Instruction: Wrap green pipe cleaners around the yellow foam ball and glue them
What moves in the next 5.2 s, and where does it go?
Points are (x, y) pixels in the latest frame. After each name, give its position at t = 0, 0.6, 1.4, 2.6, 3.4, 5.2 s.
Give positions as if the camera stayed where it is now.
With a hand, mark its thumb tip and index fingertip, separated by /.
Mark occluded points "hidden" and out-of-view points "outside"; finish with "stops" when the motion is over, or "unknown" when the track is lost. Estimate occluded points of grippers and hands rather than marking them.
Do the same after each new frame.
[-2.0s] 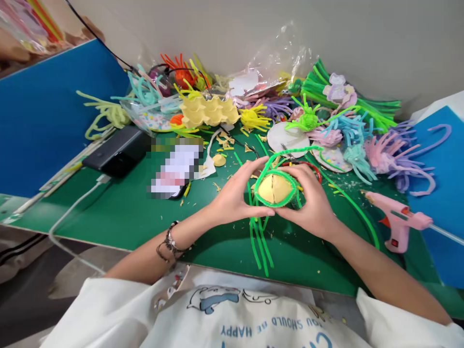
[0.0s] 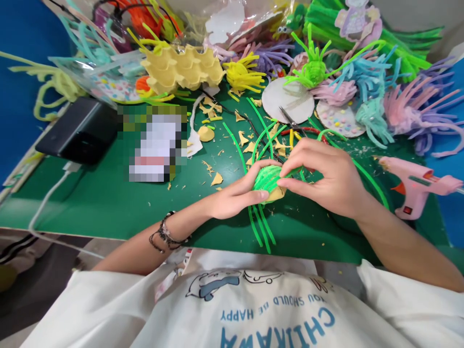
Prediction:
yellow ball wrapped in green pipe cleaners: (270, 184) (270, 182) (267, 181) (264, 183) (265, 184) (272, 197)
left hand: (273, 193)/(281, 165) (269, 198)/(274, 165) (266, 191)/(267, 167) (266, 191)/(260, 175) (265, 197)/(271, 174) (265, 186)/(280, 180)
right hand: (276, 181)/(282, 180) (274, 179)/(282, 185) (280, 177)/(285, 179) (273, 183)/(274, 182) (276, 181)/(283, 183) (279, 180)/(272, 183)

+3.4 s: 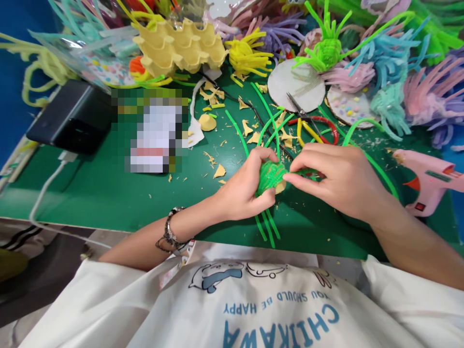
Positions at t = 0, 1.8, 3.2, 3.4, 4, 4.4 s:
yellow ball wrapped in green pipe cleaners: (272, 178) (278, 192) (271, 187) (274, 188) (273, 189) (277, 199)
left hand: (272, 191)/(278, 166) (271, 179)/(286, 173) unknown
right hand: (284, 175)/(291, 177) (288, 174)/(280, 177) (283, 180)/(276, 183) (284, 176)/(276, 178) stops

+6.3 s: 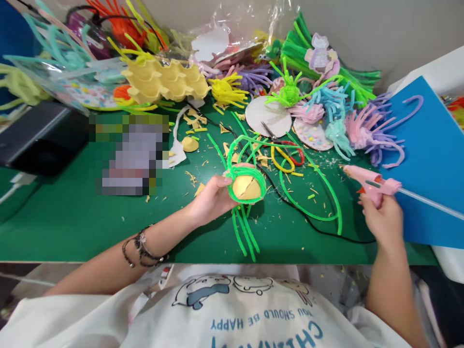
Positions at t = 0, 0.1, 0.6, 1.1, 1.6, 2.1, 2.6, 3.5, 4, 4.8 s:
pink hot glue gun: (387, 181) (390, 180) (363, 164) (319, 159) (305, 164) (308, 167) (309, 169) (314, 165) stops
left hand: (236, 179)/(261, 166) (237, 180)/(259, 164) (242, 185)/(255, 170) (240, 181)/(251, 169) (236, 176)/(256, 165) (243, 183)/(255, 167) (243, 184)/(257, 165) (242, 181)/(257, 161) (240, 179)/(257, 159) (235, 175)/(253, 156)

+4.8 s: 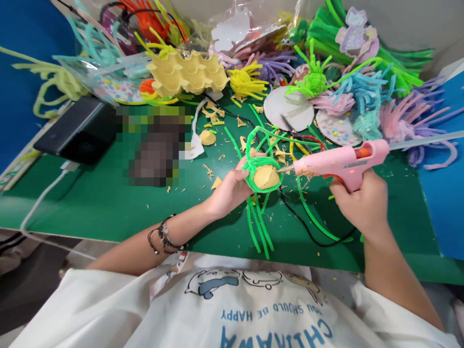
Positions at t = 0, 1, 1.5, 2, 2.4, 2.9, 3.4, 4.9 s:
left hand: (254, 170)/(272, 152) (250, 167)/(267, 151) (251, 164)/(265, 159) (252, 165)/(265, 153) (253, 166)/(261, 157) (255, 166)/(261, 155) (259, 168)/(265, 151) (265, 176)/(266, 167)

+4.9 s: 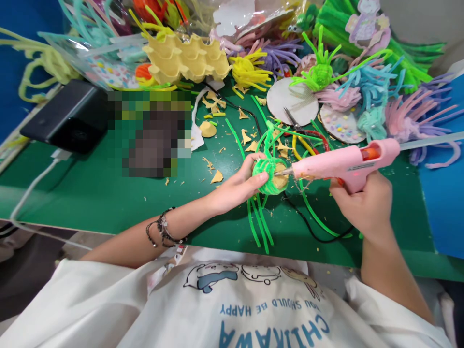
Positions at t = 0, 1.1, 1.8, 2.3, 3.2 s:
yellow ball wrapped in green pipe cleaners: (271, 176) (269, 175) (269, 171) (266, 167) (267, 174)
pink hot glue gun: (351, 163) (348, 165) (351, 164) (360, 161) (401, 180)
left hand: (268, 170)/(269, 161) (268, 168)/(268, 161) (262, 159)/(271, 157) (255, 153)/(273, 163) (261, 160)/(284, 167)
right hand: (332, 181)/(353, 189) (334, 183)/(352, 189) (338, 182)/(356, 189) (333, 176)/(356, 188) (389, 191)/(394, 183)

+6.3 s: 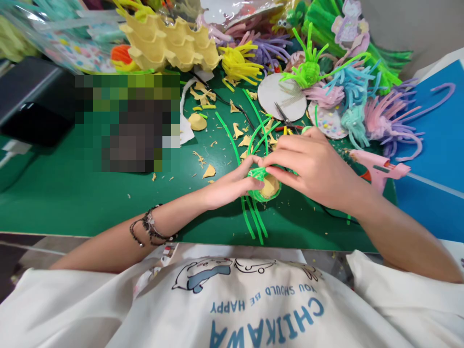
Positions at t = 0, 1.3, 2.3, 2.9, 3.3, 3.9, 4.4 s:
yellow ball wrapped in green pipe cleaners: (265, 185) (263, 182) (263, 181) (260, 181) (258, 179) (256, 177) (256, 176)
right hand: (266, 166)/(265, 170) (280, 169)/(269, 167) (280, 169)/(268, 170) (277, 173)/(266, 173) (283, 173)/(272, 174) stops

